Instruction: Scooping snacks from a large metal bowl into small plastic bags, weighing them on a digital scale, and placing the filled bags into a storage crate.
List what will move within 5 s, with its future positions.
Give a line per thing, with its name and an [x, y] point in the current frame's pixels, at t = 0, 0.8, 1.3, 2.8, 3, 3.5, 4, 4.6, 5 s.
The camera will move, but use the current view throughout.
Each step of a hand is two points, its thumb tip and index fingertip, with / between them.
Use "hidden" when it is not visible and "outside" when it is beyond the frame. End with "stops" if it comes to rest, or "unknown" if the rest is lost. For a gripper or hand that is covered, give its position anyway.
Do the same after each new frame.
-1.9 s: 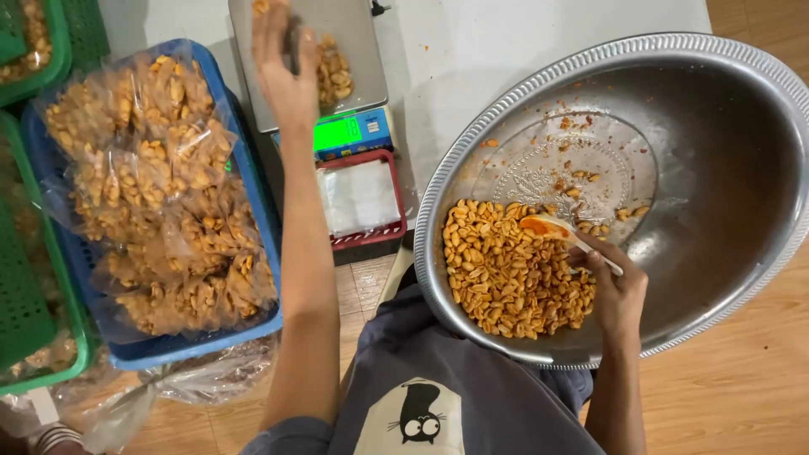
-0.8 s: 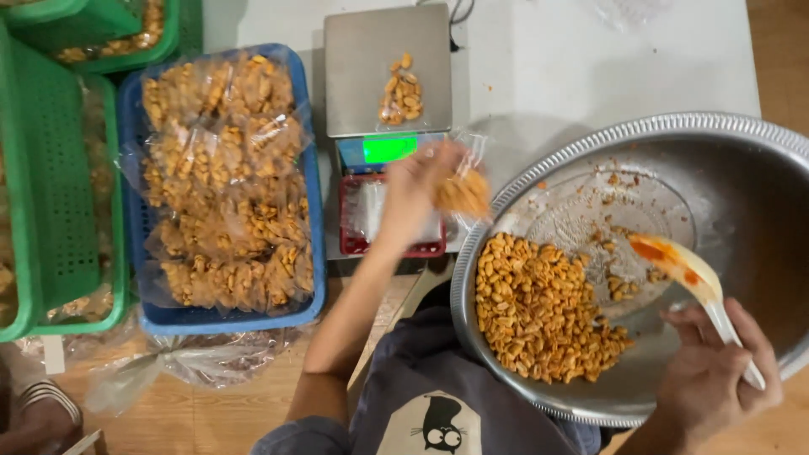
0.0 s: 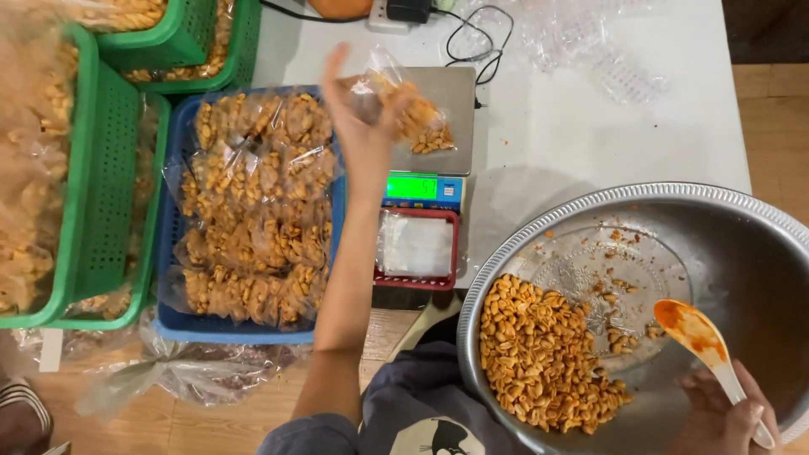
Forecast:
white plastic soup spoon: [713, 356] [691, 375] [674, 368] [663, 370] [598, 358] [556, 353] [593, 350] [579, 347] [595, 298]
small clear snack bag: [394, 99] [572, 335] [534, 299] hidden hidden hidden hidden hidden hidden
small clear snack bag: hidden hidden hidden hidden hidden hidden [405, 259] [530, 319] [467, 195]
left hand: [408, 94]/[344, 48] [584, 336]/[613, 301] [540, 268]/[558, 274] [319, 158]/[303, 137] [419, 280]/[430, 252] [418, 262]/[421, 256] [416, 269]/[421, 262] [531, 361]/[547, 288] [455, 178]/[452, 195]
right hand: [752, 401]/[735, 365] [729, 415]/[711, 383] [711, 404]/[693, 375] [678, 400]/[681, 383] [611, 378]/[610, 361] [595, 367]/[570, 352] [632, 368]/[609, 359] [603, 386]/[596, 362] [610, 324]/[603, 306]

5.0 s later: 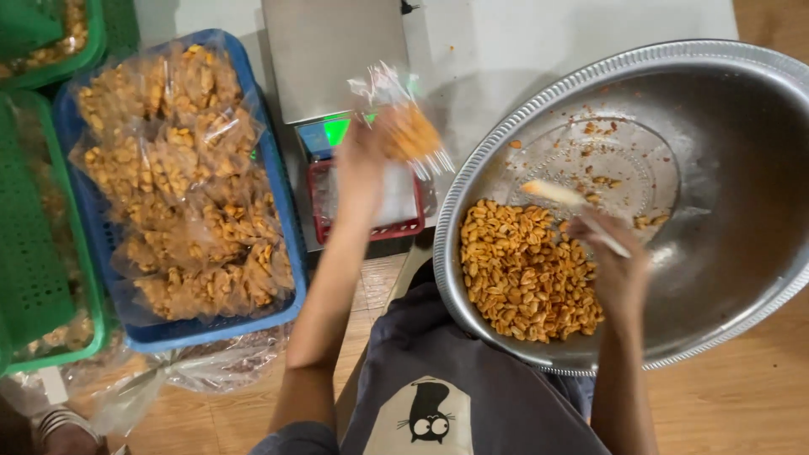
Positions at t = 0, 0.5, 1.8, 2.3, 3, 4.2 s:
white plastic soup spoon: [571, 207] [556, 274] [560, 264] [672, 250] [682, 249] [655, 257]
small clear snack bag: [404, 126] [328, 44] [328, 44] [328, 44] [319, 29] [503, 220]
small clear snack bag: hidden hidden [502, 253] [376, 133] [349, 75] [349, 75]
left hand: [384, 109]/[388, 130] [386, 191]/[379, 158] [505, 281]/[508, 220] [358, 119]/[369, 125] [342, 18]/outside [496, 170]/[535, 195]
right hand: [590, 232]/[581, 214] [578, 272]/[563, 271] [595, 296]/[577, 269] [691, 314]/[700, 269] [712, 290]/[706, 258] [687, 288]/[681, 264]

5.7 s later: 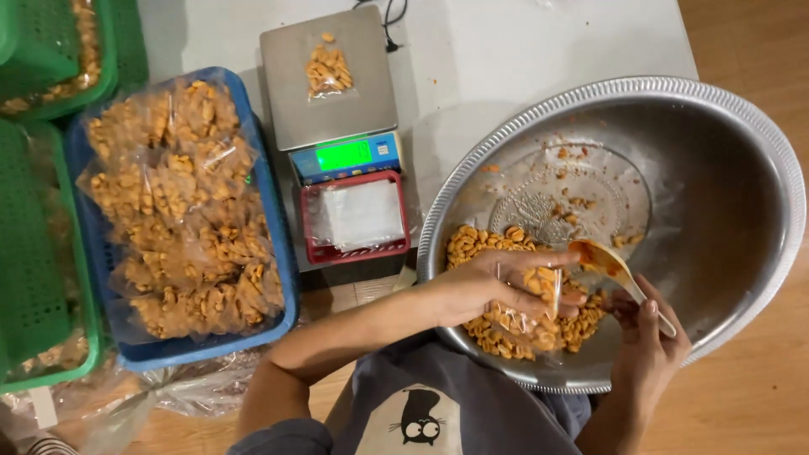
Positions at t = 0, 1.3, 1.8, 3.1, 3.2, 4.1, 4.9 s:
white plastic soup spoon: [619, 276] [598, 269] [599, 265] [595, 269] [606, 279] [600, 252] [592, 221]
small clear snack bag: [329, 68] [239, 44] [251, 71] [485, 219] [520, 277] hidden hidden
small clear snack bag: [536, 296] [334, 92] [334, 92] [334, 92] [334, 92] [300, 97] hidden
left hand: [545, 316]/[580, 259] [268, 58]/[241, 31] [262, 61]/[245, 26] [490, 207]/[507, 186] [525, 228]/[549, 245] [299, 76]/[266, 53] [242, 159]/[178, 150]
right hand: [649, 298]/[641, 278] [626, 289]/[620, 270] [629, 285]/[620, 264] [623, 289]/[616, 268] [626, 292]/[619, 271] [622, 243]/[603, 224] [624, 245]/[623, 226]

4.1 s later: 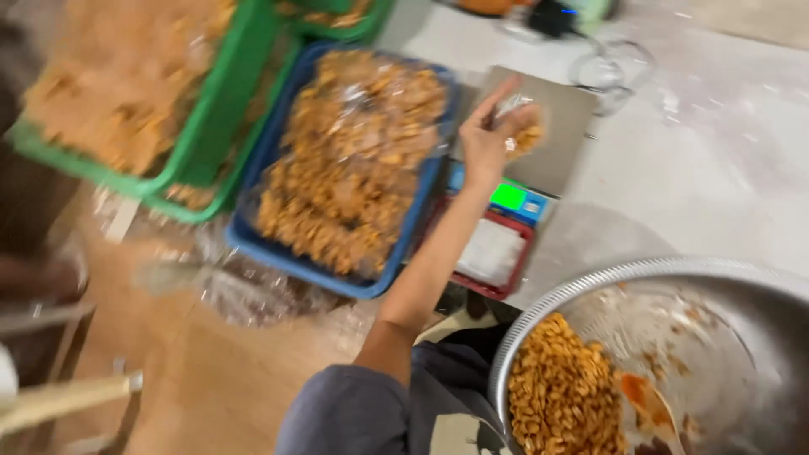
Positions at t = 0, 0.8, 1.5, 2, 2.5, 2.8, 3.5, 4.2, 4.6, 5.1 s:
white plastic soup spoon: [657, 415] [680, 383] [683, 441] [596, 413] [643, 430] [650, 433] [601, 408] [624, 409] [641, 407] [660, 420]
small clear snack bag: hidden hidden hidden [508, 254] [629, 346] [628, 364] [563, 132] [551, 136] stops
small clear snack bag: hidden hidden hidden hidden hidden hidden hidden [488, 251] [606, 337] [604, 351]
left hand: [529, 113]/[514, 82] [430, 143]/[401, 109] [482, 262]/[486, 265] [500, 259]/[503, 258] [601, 373]/[593, 374] [597, 381]/[652, 350] [541, 141]/[551, 144] [490, 261]/[494, 261] [582, 323]/[574, 340] [604, 384]/[649, 323]
right hand: [687, 421]/[674, 391] [703, 424]/[710, 407] outside [632, 442]/[616, 428] outside/[661, 439] outside [624, 417]/[593, 406] [673, 442]/[649, 419] [692, 434]/[659, 412] outside

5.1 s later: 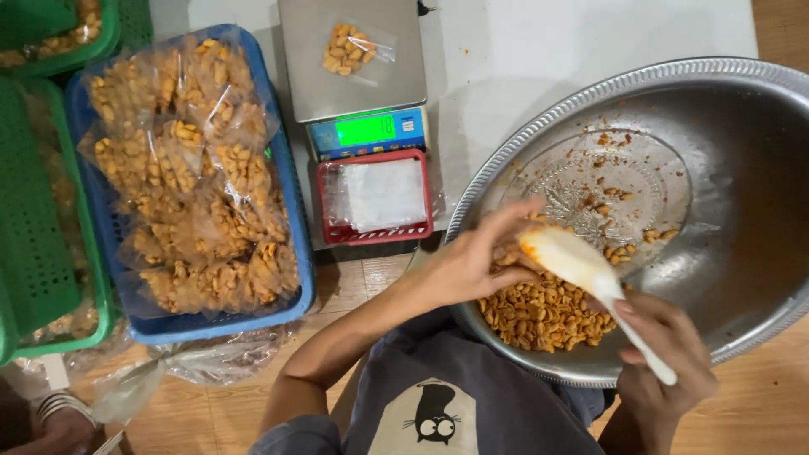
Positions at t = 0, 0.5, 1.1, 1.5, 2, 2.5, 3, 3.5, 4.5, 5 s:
white plastic soup spoon: [594, 281] [630, 258] [577, 243] [624, 240] [697, 248] [734, 232] [585, 257] [571, 277] [695, 277] [725, 278]
small clear snack bag: [351, 51] [351, 51] [330, 29] [483, 198] [538, 255] [223, 142] hidden hidden hidden hidden
small clear snack bag: [518, 246] [380, 124] [386, 66] stops
small clear snack bag: hidden hidden hidden hidden hidden hidden hidden [393, 224] [498, 185] [372, 40]
left hand: [534, 275]/[538, 201] [358, 92]/[381, 91] [350, 34]/[286, 2] [514, 223]/[507, 225] [539, 249]/[554, 184] [229, 164]/[221, 139] [396, 210]/[403, 199] [405, 212]/[401, 212] [480, 180]/[489, 129] [355, 41]/[352, 29]
right hand: [628, 344]/[627, 314] [669, 281]/[654, 261] [609, 254]/[593, 241] [669, 258]/[643, 244] [727, 328]/[730, 277] [779, 308]/[740, 268] [595, 276]/[587, 271] [609, 286]/[586, 279] [729, 334]/[716, 309] [766, 350]/[760, 294]

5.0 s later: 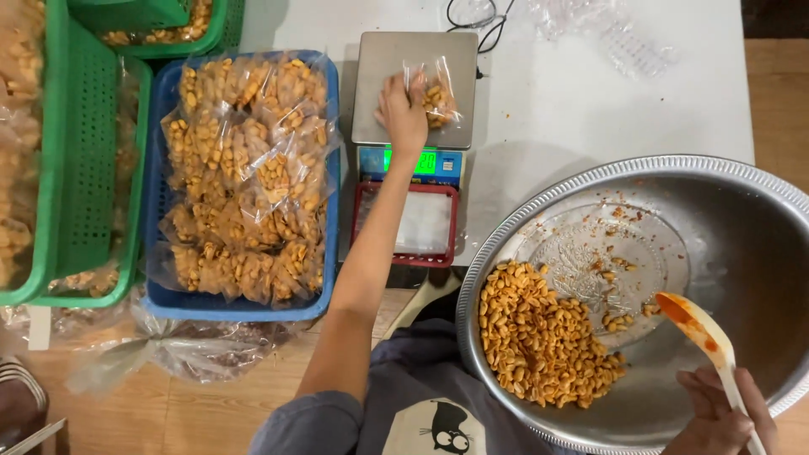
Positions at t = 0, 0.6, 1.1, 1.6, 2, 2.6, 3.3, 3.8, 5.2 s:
white plastic soup spoon: [714, 350] [698, 339] [694, 352] [669, 347] [591, 294] [577, 292] [677, 296] [609, 287] [644, 292]
small clear snack bag: [437, 106] [396, 65] [551, 323] [462, 170] [401, 74] [407, 88] [415, 107] stops
small clear snack bag: [430, 88] [424, 108] [424, 108] [424, 108] [424, 108] [416, 123] [498, 230] [387, 69] [439, 141]
left hand: [414, 87]/[412, 77] [413, 68]/[336, 13] [550, 311]/[589, 282] [462, 149]/[473, 172] [410, 77]/[378, 52] [438, 160]/[361, 81] [501, 215]/[518, 181] [392, 77]/[371, 57] [415, 112]/[394, 89]
right hand: [747, 421]/[744, 371] [736, 396]/[728, 359] [727, 398]/[715, 365] [703, 385]/[692, 355] [608, 318]/[608, 301] [612, 307]/[594, 293] [712, 368]/[711, 320] [632, 307]/[628, 291] [669, 347]/[667, 308]

